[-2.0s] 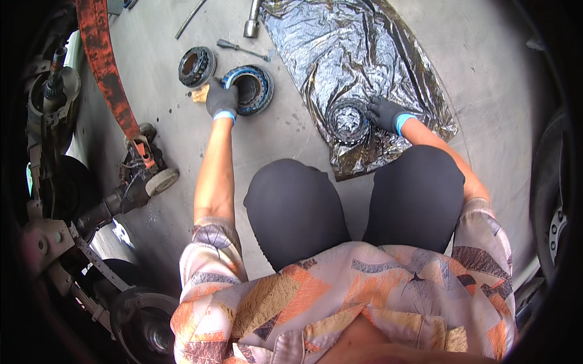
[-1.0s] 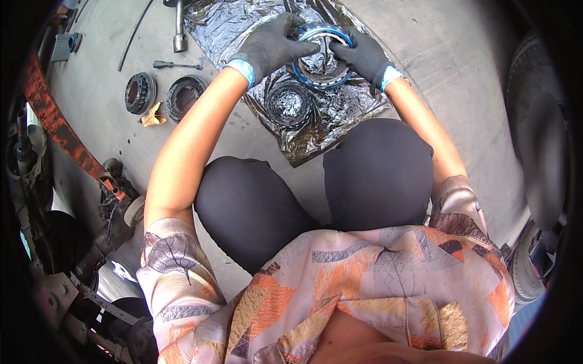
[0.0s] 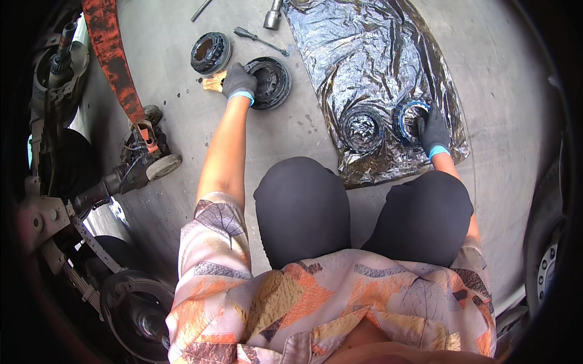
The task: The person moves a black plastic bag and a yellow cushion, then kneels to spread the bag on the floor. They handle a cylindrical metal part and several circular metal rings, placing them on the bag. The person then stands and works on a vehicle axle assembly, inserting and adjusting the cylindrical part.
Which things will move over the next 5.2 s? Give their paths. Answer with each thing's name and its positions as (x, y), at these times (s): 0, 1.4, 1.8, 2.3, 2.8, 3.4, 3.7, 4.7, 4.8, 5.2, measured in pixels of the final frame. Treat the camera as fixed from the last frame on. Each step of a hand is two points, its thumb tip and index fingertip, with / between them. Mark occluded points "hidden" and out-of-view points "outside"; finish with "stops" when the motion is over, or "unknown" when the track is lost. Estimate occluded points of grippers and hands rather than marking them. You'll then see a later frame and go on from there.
greasy metal lock ring: (267, 81) (298, 62) (308, 32) outside outside stops
dark tapered roller bearing: (209, 51) (209, 51) (209, 51) (209, 51) (209, 51) (209, 51) (202, 51) (203, 52) stops
left hand: (251, 77)/(240, 72) (283, 55)/(280, 48) (297, 29)/(296, 26) (294, 15)/(294, 6) outside (287, 8)/(282, 5) (230, 33)/(219, 30) (212, 53)/(207, 53) (203, 48)/(202, 51) (190, 48)/(197, 48)
right hand: (421, 118)/(435, 103) (425, 94)/(433, 85) (421, 85)/(419, 64) (425, 86)/(420, 63) (424, 88)/(421, 63) (427, 86)/(424, 61) (428, 85)/(424, 60) unknown

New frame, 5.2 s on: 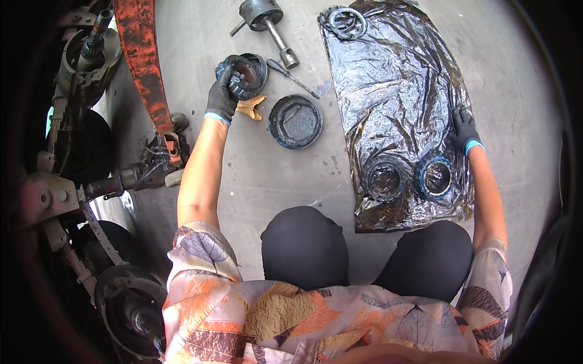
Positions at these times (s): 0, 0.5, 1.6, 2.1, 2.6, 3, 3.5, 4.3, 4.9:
dark tapered roller bearing: (239, 76) (348, 88) (449, 92) (452, 99) (454, 107) (455, 108) (438, 107) stops
thin black lock washer: hidden hidden hidden hidden hidden hidden (485, 120) (440, 130) (386, 101)
left hand: (230, 67)/(236, 68) (340, 87)/(345, 77) (446, 104)/(439, 94) (445, 113)/(440, 94) (452, 115)/(448, 101) (452, 123)/(451, 106) (430, 119)/(436, 109) (274, 80)/(256, 74) (244, 75)/(254, 76)
right hand: (454, 137)/(455, 109) (449, 135)/(452, 107) (452, 113)/(454, 104) (447, 107)/(446, 103) (461, 109)/(452, 106) (457, 117)/(453, 113) (498, 115)/(490, 118) (451, 141)/(447, 136) (395, 106)/(390, 103)

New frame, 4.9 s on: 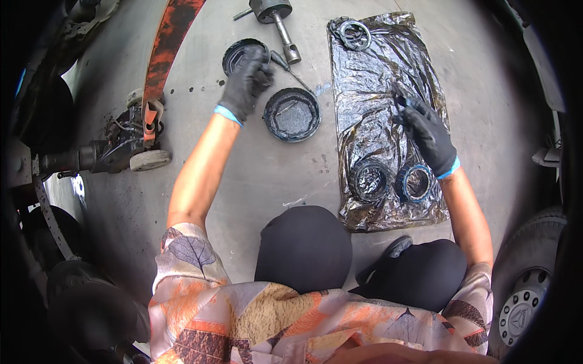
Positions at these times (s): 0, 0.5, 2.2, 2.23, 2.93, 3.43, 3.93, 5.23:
thin black lock washer: (404, 107) (376, 125) (359, 53) (359, 52) (354, 52) stops
left hand: (263, 53)/(269, 58) (371, 95)/(386, 112) (350, 41)/(352, 45) (353, 40)/(354, 44) (261, 110)/(251, 115) (261, 99)/(253, 93) (278, 87)/(283, 82) (269, 108)/(263, 108)
right hand: (411, 112)/(403, 110) (382, 123)/(378, 110) (415, 145)/(398, 151) (416, 147)/(399, 153) (400, 140)/(386, 148) (385, 147)/(378, 136) (327, 106)/(317, 100) (299, 159)/(299, 145)

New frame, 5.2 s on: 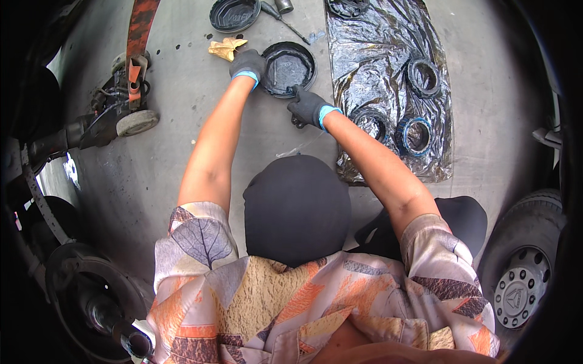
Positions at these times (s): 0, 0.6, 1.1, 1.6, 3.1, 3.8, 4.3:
crumpled yellow scrap: (226, 47) (226, 47) (226, 47) (226, 47) (216, 45) (167, 37) (167, 37)
left hand: (260, 58)/(253, 58) (264, 52)/(254, 49) (258, 66)/(250, 76) (258, 69)/(254, 83) (242, 43)/(245, 45) (246, 79)/(247, 77) (305, 55)/(311, 50)
right hand: (292, 106)/(292, 93) (288, 105)/(287, 101) (270, 112)/(262, 109) (319, 82)/(314, 75) (291, 96)/(286, 94) (302, 77)/(298, 77) (419, 76)/(413, 73)

